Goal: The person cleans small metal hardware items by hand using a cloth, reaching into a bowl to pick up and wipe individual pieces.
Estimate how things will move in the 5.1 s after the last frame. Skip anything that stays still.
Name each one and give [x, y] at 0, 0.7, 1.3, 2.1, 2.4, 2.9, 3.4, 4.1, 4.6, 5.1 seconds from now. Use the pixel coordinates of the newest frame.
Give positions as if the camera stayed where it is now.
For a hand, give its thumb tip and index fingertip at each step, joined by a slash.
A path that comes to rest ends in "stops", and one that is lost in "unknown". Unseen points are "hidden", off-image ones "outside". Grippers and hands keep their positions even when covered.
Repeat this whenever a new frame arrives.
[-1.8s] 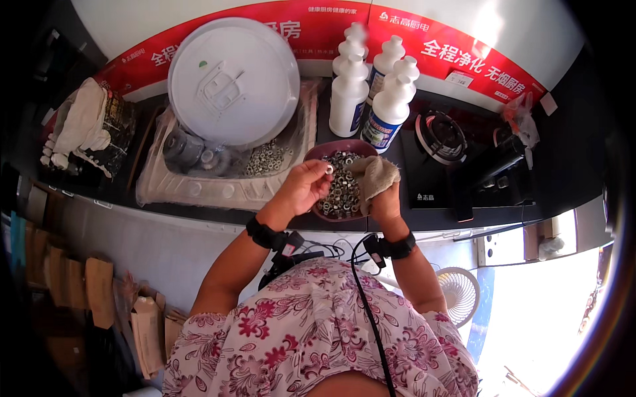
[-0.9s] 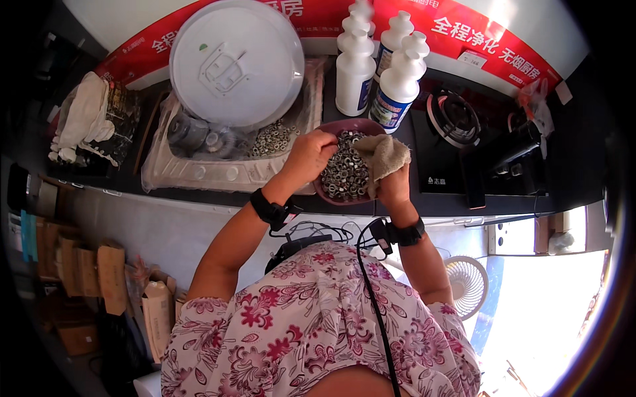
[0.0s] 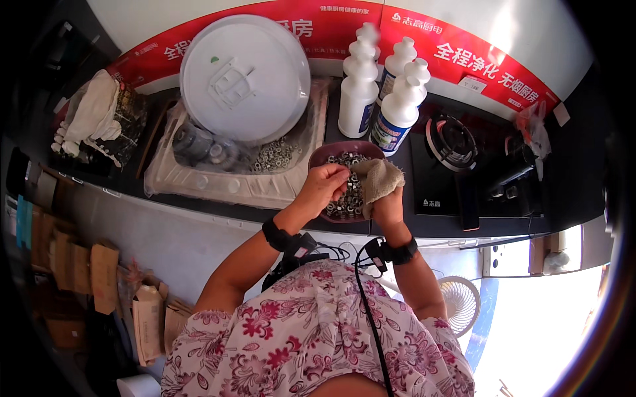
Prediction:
beige cloth: [379, 181] [356, 189] [353, 190] [354, 192] [357, 191] [353, 191] [351, 191] [347, 186] [358, 186] [358, 186]
left hand: [346, 175]/[349, 177] [343, 182]/[353, 181] [340, 182]/[351, 181] [341, 178]/[350, 182] [342, 181]/[350, 183] [338, 178]/[345, 183] [337, 175]/[343, 183] [333, 177]/[338, 180] [342, 175]/[345, 184] [342, 176]/[349, 182]
right hand: [372, 178]/[374, 165] [347, 195]/[351, 174] [342, 197]/[348, 175] [342, 199]/[348, 174] [347, 194]/[353, 175] [344, 196]/[349, 177] [341, 197]/[345, 176] [344, 187]/[342, 173] [357, 181]/[350, 173] [356, 182]/[353, 171]

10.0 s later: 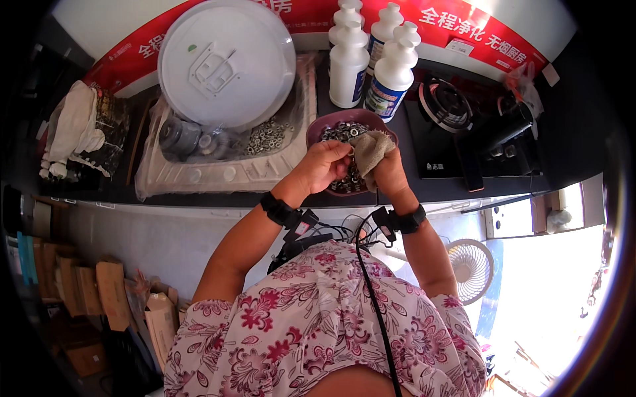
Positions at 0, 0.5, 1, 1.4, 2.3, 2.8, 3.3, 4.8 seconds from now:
left hand: [346, 145]/[349, 152] [277, 119]/[278, 121] [328, 142]/[327, 139] [328, 155]/[325, 155] [348, 147]/[356, 148] stops

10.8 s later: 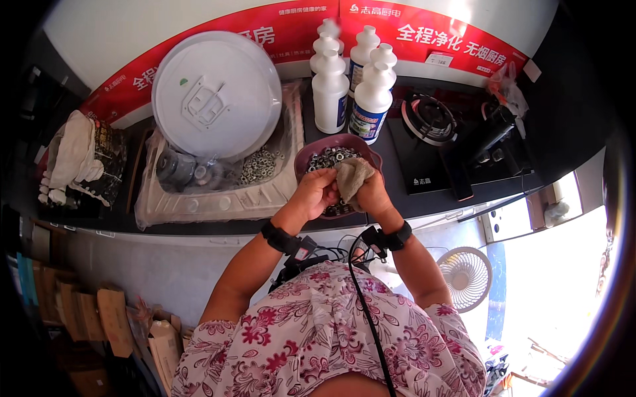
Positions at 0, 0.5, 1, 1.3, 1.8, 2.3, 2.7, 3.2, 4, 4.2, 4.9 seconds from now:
beige cloth: [352, 177] [352, 178] [350, 180] [360, 171] [363, 167] [363, 168] [361, 168] [360, 170] [344, 179] stops
left hand: [333, 169]/[338, 175] [335, 169]/[343, 174] [333, 169]/[343, 172] [330, 169]/[338, 172] [265, 150]/[266, 150] [333, 181]/[333, 179] [335, 190]/[330, 186] [335, 171]/[338, 168] [326, 169]/[334, 171] stops
right hand: [345, 181]/[344, 166] [344, 181]/[345, 165] [345, 180]/[344, 166] [350, 171]/[348, 160] [359, 164]/[357, 153] [358, 164]/[355, 154] [358, 166]/[356, 153] [357, 168]/[353, 157] [339, 181]/[341, 165] [342, 178]/[342, 165] [339, 182]/[340, 164]

